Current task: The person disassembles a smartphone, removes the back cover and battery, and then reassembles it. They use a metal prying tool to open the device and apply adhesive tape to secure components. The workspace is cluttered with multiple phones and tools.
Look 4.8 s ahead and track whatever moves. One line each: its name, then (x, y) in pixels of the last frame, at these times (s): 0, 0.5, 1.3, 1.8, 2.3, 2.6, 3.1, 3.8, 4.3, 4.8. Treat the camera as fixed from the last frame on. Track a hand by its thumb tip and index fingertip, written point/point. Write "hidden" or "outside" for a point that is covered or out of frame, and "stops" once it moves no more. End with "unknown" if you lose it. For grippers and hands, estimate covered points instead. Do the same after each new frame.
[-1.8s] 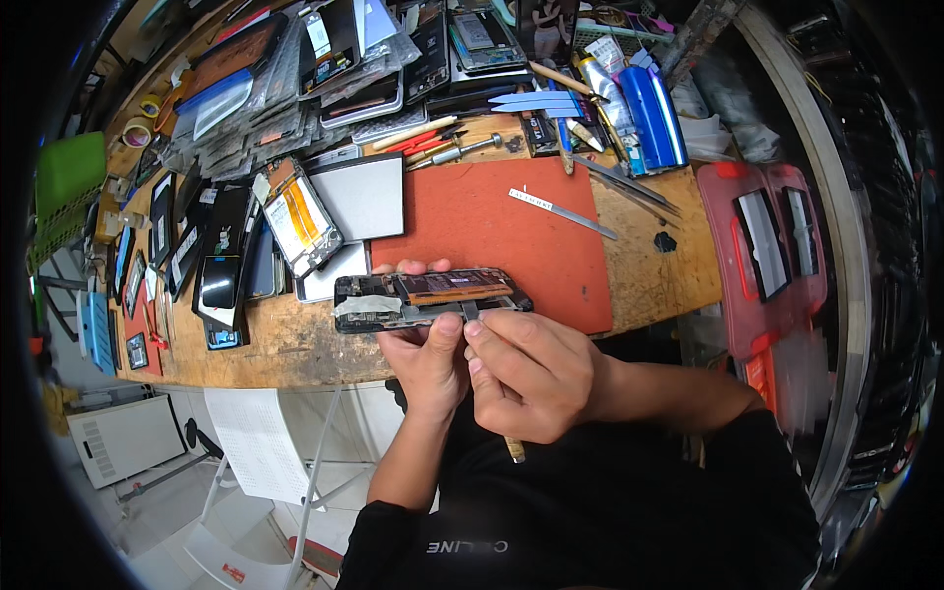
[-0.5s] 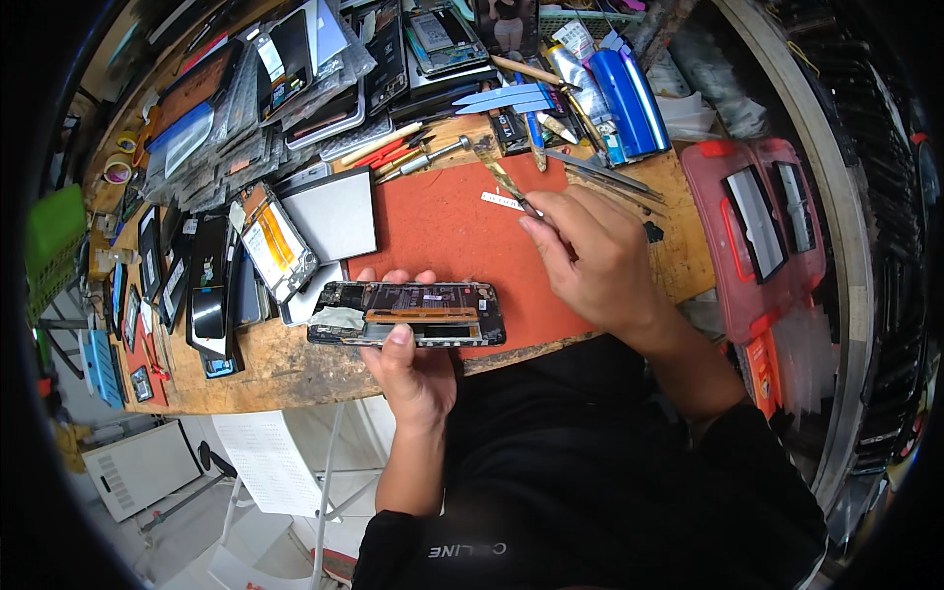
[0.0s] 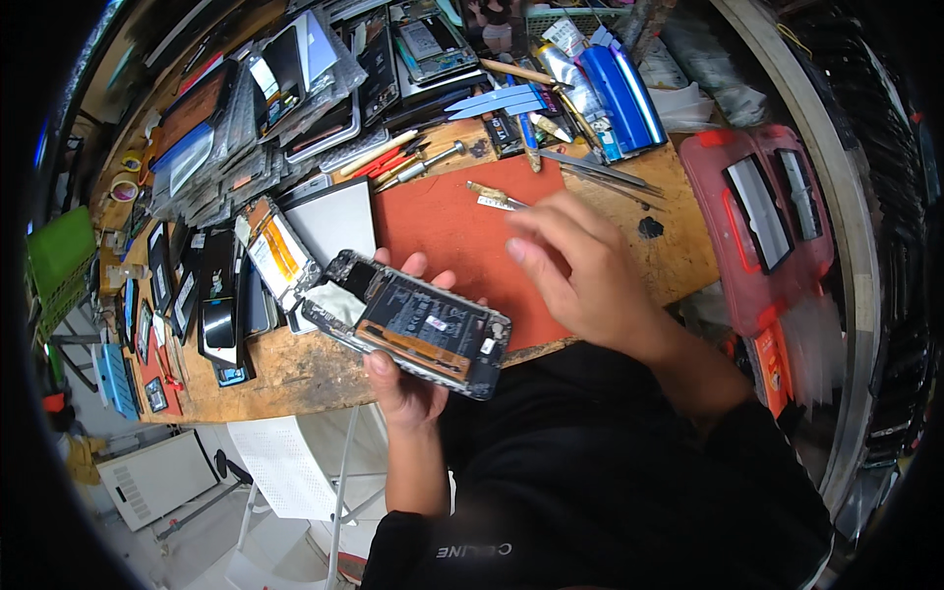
opened phone chassis with battery and tape: (409, 323) (421, 316) (404, 272) (402, 282) (425, 281) (415, 282) (452, 255) (461, 247) (446, 258) (526, 196)
dark grey display panel: hidden hidden hidden hidden hidden hidden (393, 284) (418, 285) (419, 294) (404, 255)
left hand: (371, 357)/(384, 256) (331, 318)/(414, 230) (340, 297)/(396, 226) (349, 317)/(384, 236) (386, 295)/(399, 227) (356, 296)/(412, 223) (394, 283)/(419, 223) (398, 279)/(408, 222) (426, 283)/(374, 223) (354, 235)/(399, 201)
right hand: (511, 249)/(516, 231) (472, 337)/(463, 326) (503, 309)/(503, 297) (500, 314)/(501, 301) (514, 301)/(502, 280) (508, 306)/(494, 276) (494, 347)/(485, 263) (511, 327)/(486, 273) (504, 339)/(484, 268) (575, 266)/(533, 211)

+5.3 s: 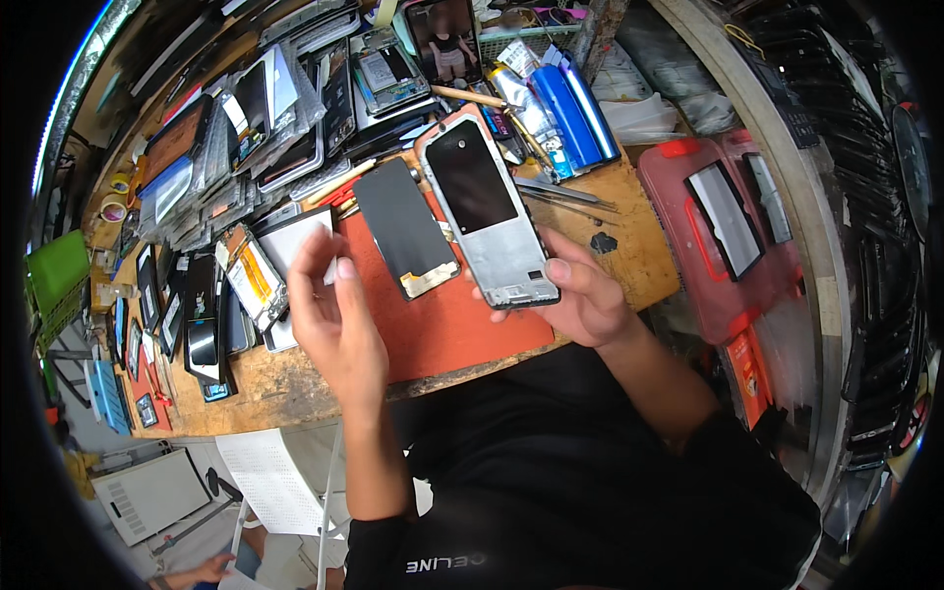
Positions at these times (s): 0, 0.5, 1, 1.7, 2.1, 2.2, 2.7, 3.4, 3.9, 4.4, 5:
opened phone chassis with battery and tape: (485, 211) (390, 255) (381, 268) (422, 304) (416, 314) (421, 315) (394, 257) (420, 244) (388, 266) (381, 269) (433, 308)
left hand: (351, 260)/(331, 230) (409, 310)/(410, 269) (411, 302)/(408, 286) (389, 307)/(395, 286) (408, 301)/(415, 285) (408, 298)/(413, 280) (422, 312)/(422, 287) (440, 316)/(417, 293) (400, 325)/(409, 304) (424, 327)/(410, 298) (418, 317)/(416, 299)
right hand: (548, 267)/(490, 233) (470, 300)/(460, 238) (432, 329)/(437, 280) (437, 297)/(448, 304) (423, 297)/(435, 306) (423, 294)/(432, 304) (428, 300)/(428, 302) (463, 299)/(462, 291) (448, 320)/(444, 317) (438, 327)/(428, 318) (458, 318)/(438, 295)

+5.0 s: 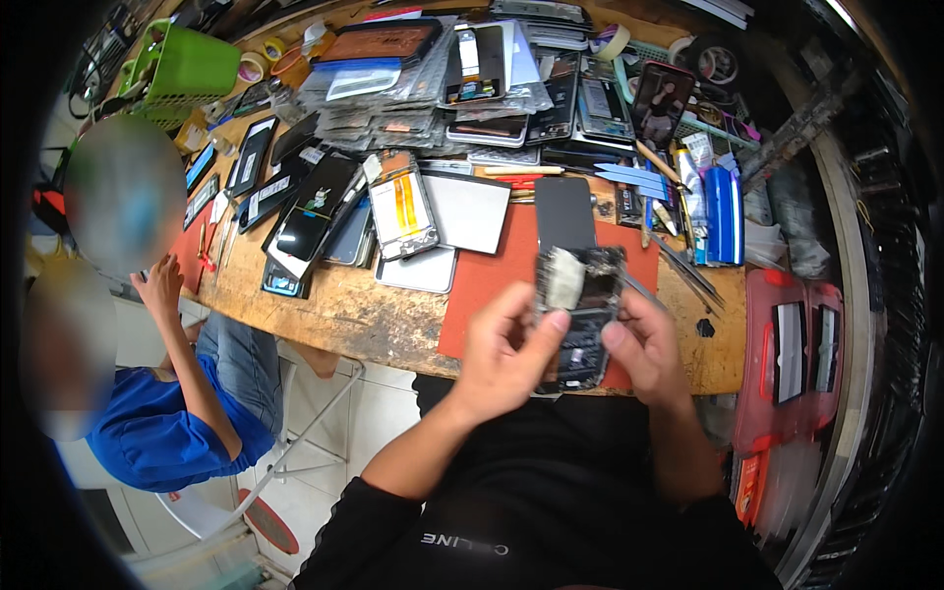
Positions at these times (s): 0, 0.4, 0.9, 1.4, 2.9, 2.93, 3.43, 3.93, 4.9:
opened phone chassis with battery and tape: (575, 317) (569, 335) (531, 292) (668, 258) (650, 273) (648, 275) (653, 274) (509, 277) (298, 252)
black phone with yellow rubber band: (316, 208) (316, 208) (316, 208) (324, 190) (337, 221) (341, 223) (361, 233) stops
phone back housing in white tray: (291, 260) (291, 260) (291, 260) hidden (339, 228) (343, 228) (362, 236) stops
left hand: (563, 318)/(563, 303) (573, 320)/(571, 300) (557, 312)/(550, 286) (324, 214)/(297, 194) (366, 257)/(317, 222) (371, 258)/(322, 225) (229, 196)/(216, 184) (511, 350)/(506, 323) (283, 279)/(283, 273)
right hand: (594, 335)/(581, 308) (588, 331)/(573, 311) (549, 360)/(542, 326) (693, 293)/(675, 266) (669, 311)/(655, 287) (668, 311)/(654, 287) (672, 310)/(661, 285) (520, 358)/(520, 309) (513, 368)/(507, 348)

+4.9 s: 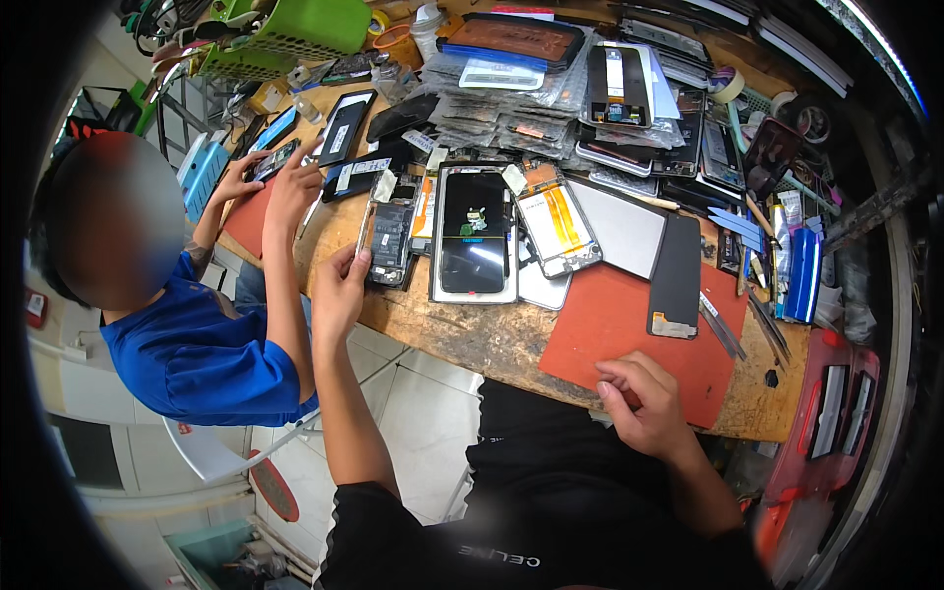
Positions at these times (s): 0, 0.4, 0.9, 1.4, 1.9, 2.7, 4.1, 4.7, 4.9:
black phone with yellow rubber band: (474, 230) (474, 230) (477, 211) (515, 201) (731, 187) (697, 236) (695, 250) (724, 251) (725, 254)
left hand: (365, 256)/(364, 250) (393, 245)/(389, 239) (493, 241)/(444, 175) (557, 250)/(433, 167) (702, 179)/(704, 185) (658, 191)/(716, 224) (651, 203)/(705, 231) (711, 263)/(721, 219) (712, 272)/(726, 224)
right hand: (604, 386)/(604, 367) (600, 383)/(603, 365) (597, 382)/(601, 367) (625, 347)/(623, 320) (748, 194)/(733, 187) (748, 227)/(756, 222) (747, 238)/(758, 234) (749, 224)/(731, 208) (748, 225)/(728, 205)

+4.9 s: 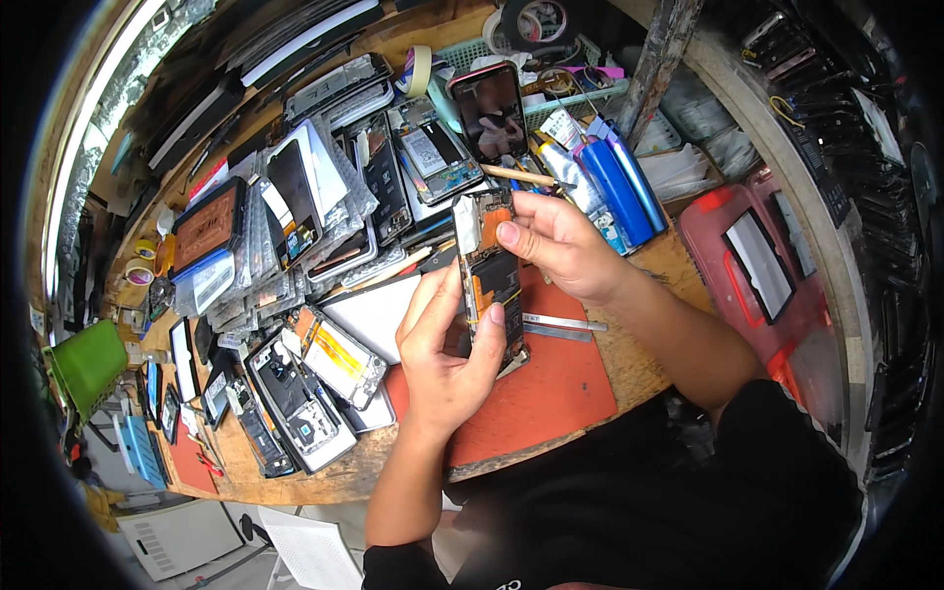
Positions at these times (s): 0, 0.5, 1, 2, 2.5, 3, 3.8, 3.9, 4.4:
black phone with yellow rubber band: (491, 280) (492, 282) (490, 293) (481, 293) (483, 292) (469, 295) stops
left hand: (491, 307)/(469, 253) (452, 288)/(451, 256) (459, 286)/(454, 261) (464, 288)/(454, 265) (458, 291)/(450, 270) (443, 282)/(434, 269) (451, 286)/(437, 258) stops
right hand: (497, 229)/(468, 220) (496, 266)/(489, 240) (483, 270)/(502, 264) (473, 284)/(482, 242) (473, 285)/(471, 239) (479, 281)/(475, 264) (478, 287)/(468, 259) (477, 288)/(467, 260) (476, 279)/(496, 273)

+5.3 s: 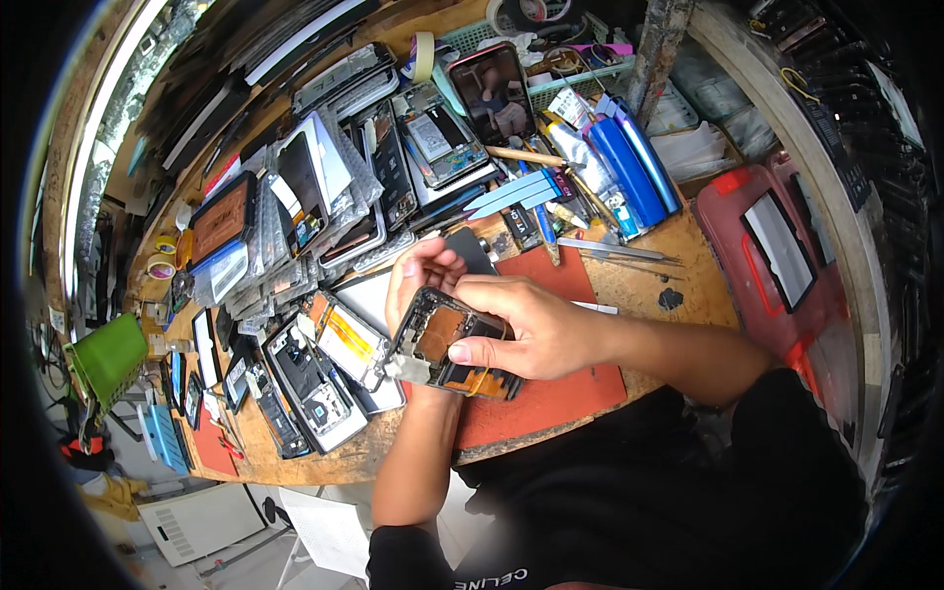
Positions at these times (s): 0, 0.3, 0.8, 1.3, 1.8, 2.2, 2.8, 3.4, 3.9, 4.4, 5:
black phone with yellow rubber band: (454, 347) (478, 320) (437, 291) (452, 316) (447, 315) (447, 315) (462, 304) (465, 303) (465, 304) (459, 306) (452, 310)
left hand: (409, 257)/(429, 232) (385, 311)/(439, 221) (377, 252)/(391, 245) (387, 281)/(392, 243) (401, 276)/(394, 250) (412, 274)/(403, 251) (450, 250)/(437, 233) (454, 250)/(440, 234) (453, 251)/(439, 234) (447, 251)/(433, 235) (445, 259)/(430, 241)
right hand: (452, 361)/(443, 324) (461, 295)/(454, 250) (460, 292)/(452, 286) (459, 317)/(461, 311) (462, 317)/(469, 315) (467, 316)/(471, 314) (497, 290)/(500, 290) (500, 288)/(504, 286) (500, 290)/(501, 288) (494, 297)/(495, 295) (488, 301)/(487, 299)

